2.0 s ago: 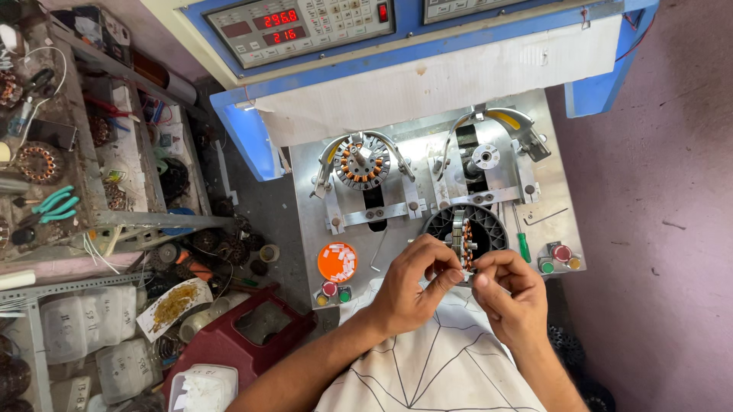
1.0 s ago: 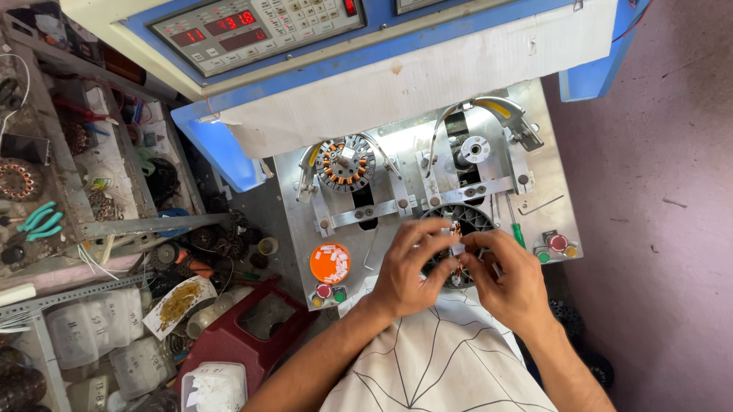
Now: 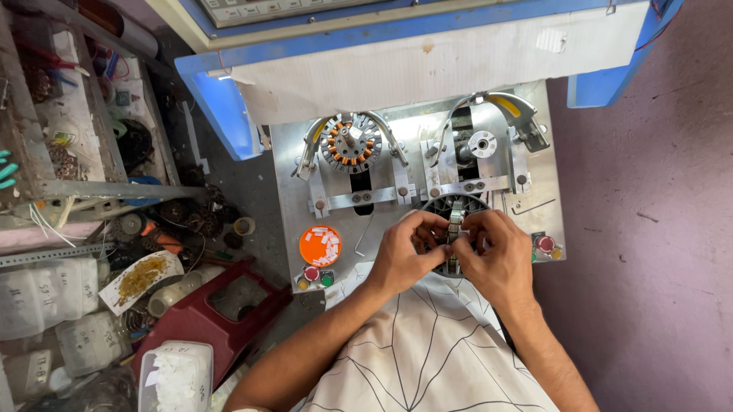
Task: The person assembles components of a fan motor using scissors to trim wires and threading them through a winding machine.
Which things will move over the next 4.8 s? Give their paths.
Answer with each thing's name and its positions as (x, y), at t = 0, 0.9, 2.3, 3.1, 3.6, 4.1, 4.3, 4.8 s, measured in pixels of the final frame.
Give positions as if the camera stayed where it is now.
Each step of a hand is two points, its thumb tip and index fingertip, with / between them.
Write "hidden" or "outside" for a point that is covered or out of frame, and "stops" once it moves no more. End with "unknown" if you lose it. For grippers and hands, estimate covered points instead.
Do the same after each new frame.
small white insulation strip: (456, 237) (458, 232) (462, 235) (463, 237) (462, 237) (462, 236) (463, 239) (461, 257)
left hand: (450, 251)/(445, 224) (447, 236)/(448, 227) (451, 238)/(447, 235) (451, 236)/(450, 238) (448, 236)/(452, 234) (450, 238)/(450, 231) (454, 237)/(448, 230) (459, 267)/(455, 252)
right hand: (464, 237)/(470, 225) (469, 239)/(471, 231) (475, 237)/(477, 234) (476, 241)/(478, 237) (473, 239)/(476, 235) (472, 244)/(473, 237) (478, 243)/(478, 238) (477, 262)/(478, 253)

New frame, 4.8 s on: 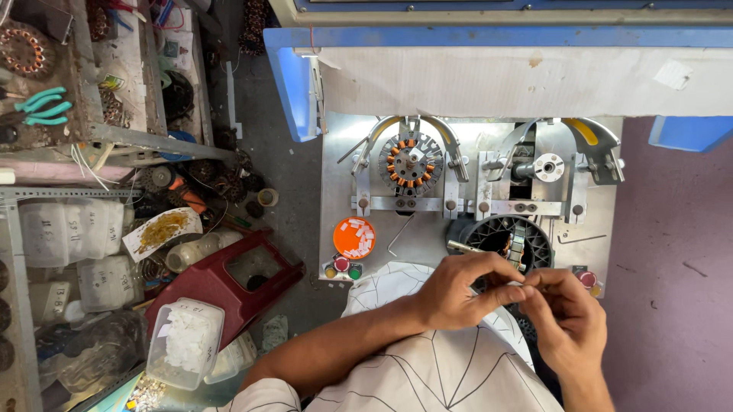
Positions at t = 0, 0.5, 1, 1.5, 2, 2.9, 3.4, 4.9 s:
blue-handled scissors: hidden hidden hidden hidden (563, 302) (488, 303) (490, 302) (530, 260)
small white insulation strip: (517, 285) (489, 285) (460, 261) (462, 243) (469, 224) (460, 216) (461, 219) (525, 305)
left hand: (521, 298)/(516, 280) (484, 294)/(480, 283) (465, 267)/(471, 266) (467, 251)/(475, 234) (473, 234)/(477, 218) (463, 223)/(462, 210) (462, 227)/(461, 214) (518, 305)/(524, 299)
right hand: (528, 292)/(530, 283) (497, 283)/(500, 274) (528, 285)/(538, 283) (520, 266)/(535, 267) (558, 328)/(547, 317) (469, 344)/(477, 317) (472, 346)/(481, 323) (525, 307)/(534, 305)

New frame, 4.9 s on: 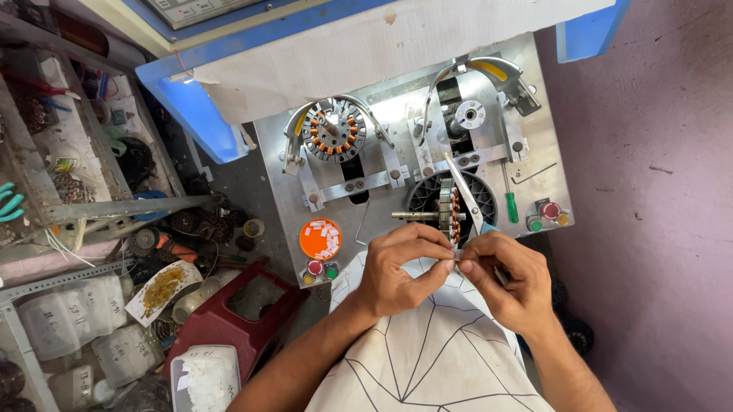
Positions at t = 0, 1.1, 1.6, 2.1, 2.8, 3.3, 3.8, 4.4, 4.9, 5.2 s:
small white insulation strip: (456, 260) (468, 228) (456, 218) (447, 226) (450, 223) (448, 230) hidden hidden (443, 258) (418, 257)
left hand: (446, 262)/(447, 255) (444, 193)/(433, 172) (440, 195)/(450, 176) (442, 236)/(436, 224) (436, 227)/(438, 219) (435, 234)/(436, 228) (462, 290)/(460, 279) (460, 295)/(455, 282) (438, 247)/(440, 250) (420, 244)/(429, 242)
right hand: (461, 262)/(468, 257) (476, 234)/(477, 221) (461, 222)/(464, 212) (459, 226)/(456, 218) (462, 225)/(465, 217) (457, 233)/(458, 224) (501, 224)/(455, 236) (502, 231)/(455, 240) (485, 231)/(485, 237) (473, 245)/(496, 236)

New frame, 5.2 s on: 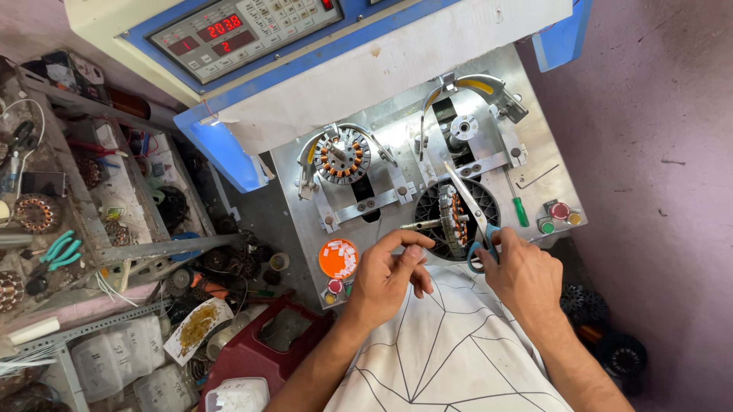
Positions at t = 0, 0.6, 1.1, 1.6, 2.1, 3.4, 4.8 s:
blue-handled scissors: (480, 220) (516, 260) (438, 287) (440, 286) (453, 275) (477, 218) (477, 218)
small white insulation strip: (420, 260) (395, 226) (354, 218) (357, 227) (361, 229) (453, 271) (448, 223)
left hand: (420, 248)/(430, 246) (397, 231)/(398, 219) (355, 225)/(352, 213) (358, 230)/(356, 220) (365, 232)/(360, 218) (444, 274)/(446, 267) (442, 233)/(438, 226)
right hand: (478, 251)/(500, 241) (517, 295)/(507, 282) (433, 327)/(436, 306) (436, 329)/(438, 308) (449, 314)/(455, 297) (461, 271)/(464, 267) (457, 221)/(456, 215)

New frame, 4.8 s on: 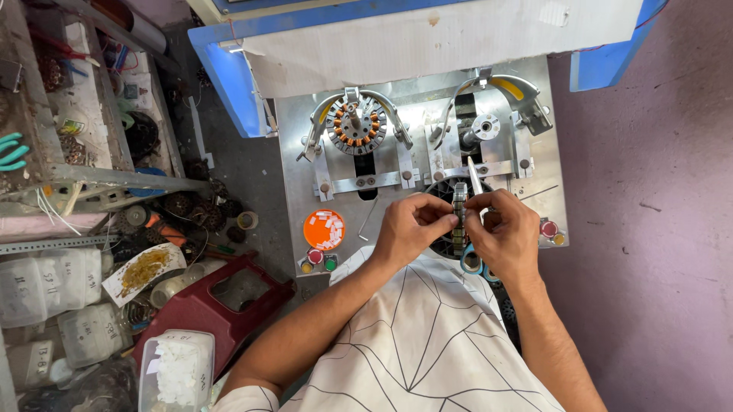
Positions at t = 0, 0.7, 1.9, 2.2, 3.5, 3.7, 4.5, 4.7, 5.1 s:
blue-handled scissors: (481, 217) (481, 217) (481, 217) (481, 217) (513, 251) (491, 262) (431, 261) (435, 261) (510, 226)
small white insulation strip: (462, 211) (467, 210) (454, 215) hidden (401, 200) (399, 195) (375, 185) (376, 187) (416, 219)
left hand: (454, 220)/(449, 212) (450, 211)/(454, 206) (446, 217)/(447, 207) (459, 252)/(463, 239) (399, 205)/(400, 193) (403, 201)/(402, 188) (377, 191)/(374, 183) (380, 193)/(377, 184) (420, 225)/(417, 218)
right hand: (472, 210)/(472, 205) (476, 214)/(479, 206) (478, 206)/(471, 207) (519, 199)/(473, 211) (502, 277)/(498, 274) (481, 304)/(467, 284) (425, 296)/(435, 283) (429, 295)/(440, 285) (494, 244)/(526, 235)

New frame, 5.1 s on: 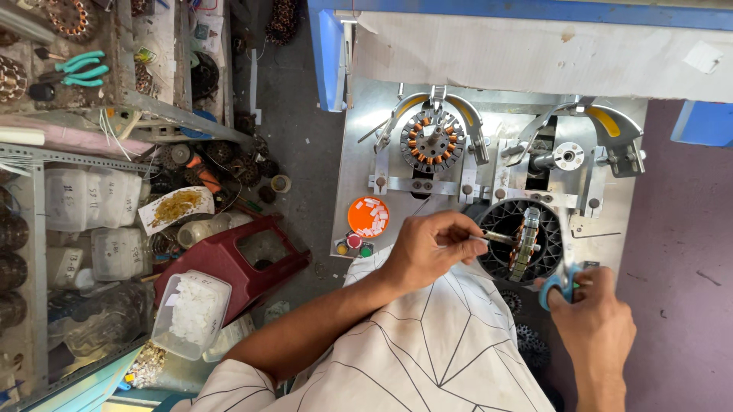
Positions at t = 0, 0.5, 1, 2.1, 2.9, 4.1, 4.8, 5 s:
blue-handled scissors: (566, 269) (543, 233) stops
small white insulation strip: (479, 239) (501, 279) (521, 262) (537, 247) (520, 245) (512, 248) hidden hidden
left hand: (482, 247)/(479, 238) (497, 271)/(512, 245) (511, 258)/(512, 252) (520, 257)/(525, 242) (506, 246)/(504, 236) (499, 250)/(503, 243) (525, 295)/(533, 290) (529, 291)/(556, 265)
right hand: (542, 282)/(580, 282) (513, 278)/(512, 268) (529, 264)/(532, 261) (540, 255)/(551, 243) (528, 253)/(529, 245) (521, 257)/(521, 248) (581, 246)/(515, 240) (566, 250)/(528, 256)

